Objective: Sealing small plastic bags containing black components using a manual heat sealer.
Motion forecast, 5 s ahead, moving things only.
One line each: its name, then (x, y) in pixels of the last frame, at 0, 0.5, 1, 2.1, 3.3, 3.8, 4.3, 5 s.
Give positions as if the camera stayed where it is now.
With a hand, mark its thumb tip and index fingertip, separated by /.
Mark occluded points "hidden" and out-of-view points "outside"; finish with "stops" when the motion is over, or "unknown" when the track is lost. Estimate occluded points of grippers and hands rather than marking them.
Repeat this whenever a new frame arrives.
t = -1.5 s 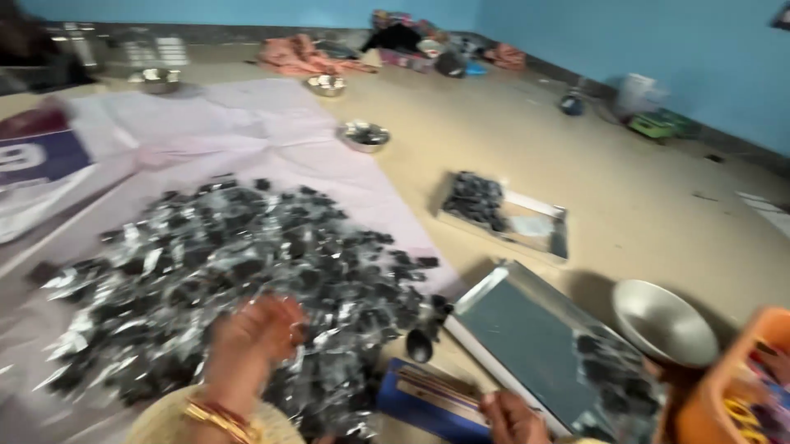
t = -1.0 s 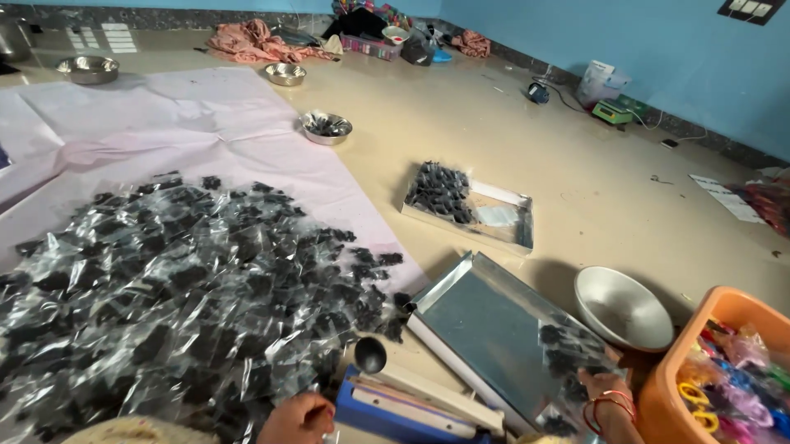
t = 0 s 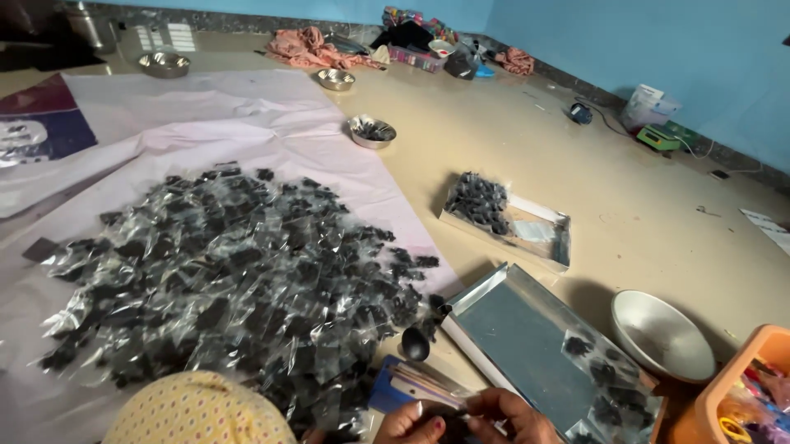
blue manual heat sealer with black knob: (432, 385) (432, 385) (432, 385) (432, 385) (438, 404) (437, 405) (435, 378) (435, 378)
small clear bag of black components: (454, 422) (441, 429) (434, 429) (428, 408) (423, 413) (418, 413) (429, 427) hidden
left hand: (441, 420)/(454, 408) (435, 421)/(447, 416) (421, 407)/(426, 402) (414, 388)/(413, 392) (408, 399)/(398, 396) (408, 397)/(401, 397) (413, 418)/(406, 416) (324, 357)/(314, 342)
right hand: (476, 421)/(475, 400) (458, 435)/(438, 417) (452, 421)/(460, 389) unknown

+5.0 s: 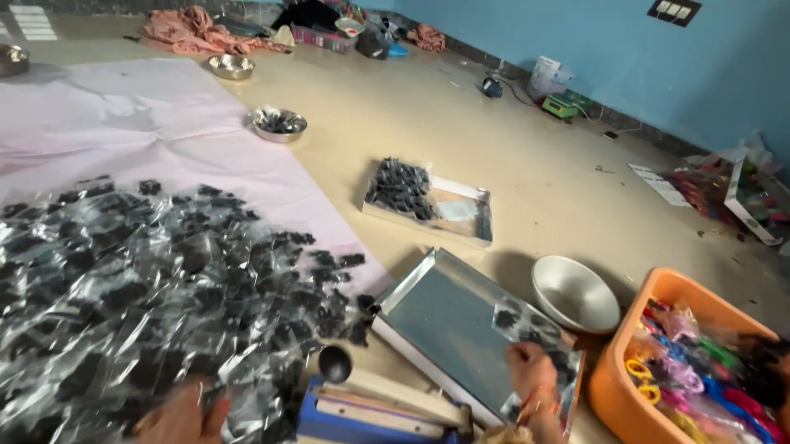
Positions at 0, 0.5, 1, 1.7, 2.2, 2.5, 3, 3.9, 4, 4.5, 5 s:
blue manual heat sealer with black knob: (383, 407) (383, 407) (383, 407) (383, 407) (383, 407) (383, 407) (383, 407) (383, 407) (383, 407) (375, 419) (371, 419)
small clear bag of black components: (506, 319) (503, 334) (371, 421) (361, 443) outside outside (356, 443) outside (368, 438) (366, 442) (362, 443)
left hand: (227, 396)/(213, 381) (486, 349)/(487, 357) (357, 443)/(363, 434) outside/(360, 441) (350, 443)/(359, 438) (340, 432)/(347, 426) (341, 429)/(344, 429) (361, 436)/(360, 434) (362, 436)/(360, 435) (366, 428)/(364, 429) (363, 419)/(355, 437)
right hand: (506, 353)/(505, 353) (505, 320)/(506, 322) (400, 419)/(403, 406) outside/(369, 422) outside outside/(382, 425) (375, 436)/(377, 425) (403, 419)/(408, 415) (383, 393)/(387, 386) (305, 368)/(319, 372) (302, 364)/(314, 367)

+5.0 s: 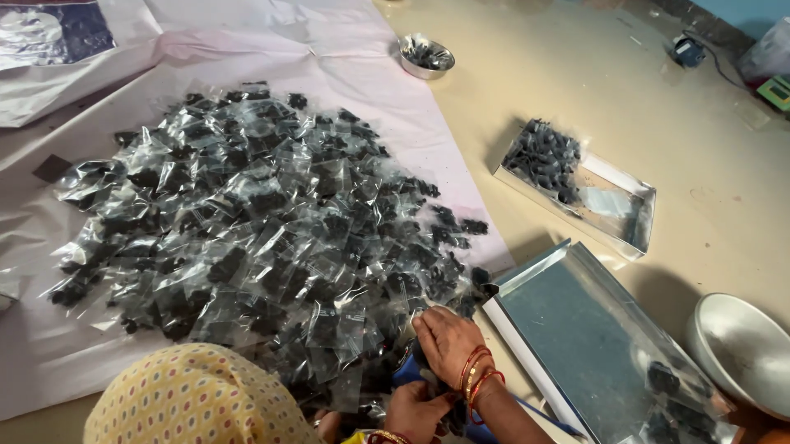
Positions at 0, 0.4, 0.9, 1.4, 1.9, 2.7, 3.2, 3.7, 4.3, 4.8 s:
blue manual heat sealer with black knob: (467, 397) (475, 416) (487, 401) (487, 401) (487, 401) (477, 407) (475, 410) (506, 419) stops
small clear bag of black components: (452, 417) (445, 396) outside (421, 419) (457, 412) (450, 402) (448, 405) (451, 423) (423, 413) hidden
left hand: (458, 394)/(445, 407) (444, 397)/(437, 399) (453, 443)/(452, 437) (418, 390)/(421, 393) (452, 402)/(445, 398) (458, 395)/(450, 401) (453, 394)/(444, 399) (447, 410)/(445, 405) (412, 380)/(416, 380) (382, 384)/(380, 372)
right hand: (418, 322)/(426, 329) (468, 323)/(465, 320) (468, 425)/(468, 425) (480, 427)/(474, 427) (481, 415)/(484, 415) (425, 323)/(435, 333) (422, 326)/(430, 332) (554, 391)/(540, 392) (501, 439)/(500, 440) (688, 442)/outside

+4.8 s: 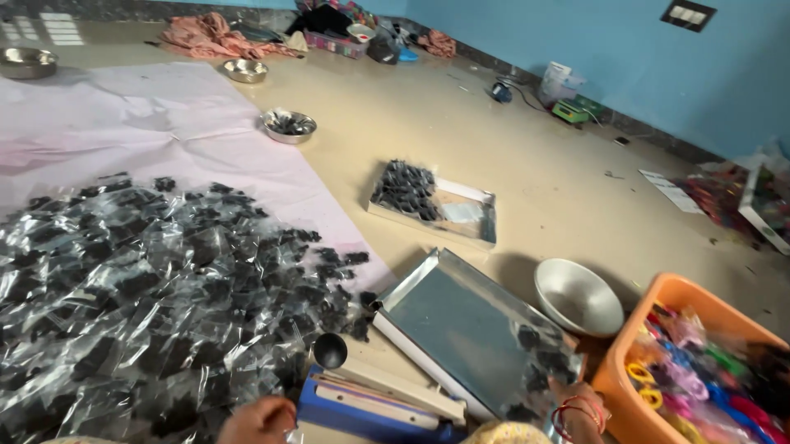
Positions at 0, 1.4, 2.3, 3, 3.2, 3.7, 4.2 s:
blue manual heat sealer with black knob: (380, 397) (380, 397) (380, 397) (380, 397) (380, 397) (380, 397) (359, 399)
small clear bag of black components: (543, 385) (376, 436) (377, 418) (360, 407) (360, 406) (371, 402) (366, 398)
left hand: (289, 415)/(287, 406) (356, 405)/(378, 406) (358, 398)/(368, 397) (344, 395)/(348, 399) (354, 405)/(352, 412) (359, 395)/(360, 398) (365, 390)/(366, 396)
right hand: (555, 375)/(567, 384) outside/(382, 415) (398, 417)/(409, 391) (385, 406)/(383, 408) (384, 406)/(382, 408) (396, 393)/(405, 393) (316, 332)/(324, 335)

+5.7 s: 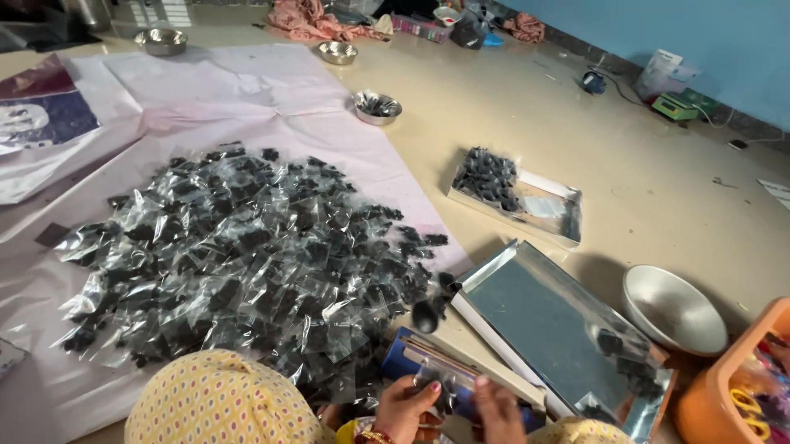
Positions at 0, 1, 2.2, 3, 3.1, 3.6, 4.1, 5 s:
blue manual heat sealer with black knob: (459, 370) (459, 370) (459, 370) (459, 370) (459, 370) (459, 370) (459, 370) (443, 352)
small clear bag of black components: (592, 408) (590, 404) (444, 371) (431, 370) (430, 372) (422, 377) (425, 371) (429, 365)
left hand: (432, 381)/(433, 384) (345, 349)/(337, 341) (430, 362)/(438, 358) (421, 352)/(424, 346) (422, 355)/(424, 350) (407, 357)/(410, 360) (414, 361)/(415, 364) (428, 352)/(409, 363)
right hand: (484, 379)/(479, 386) (597, 411)/(610, 403) (460, 373)/(462, 353) (452, 370)/(461, 367) (452, 373)/(457, 373) (446, 382)/(441, 382) (454, 374)/(458, 377) (402, 298)/(409, 304)

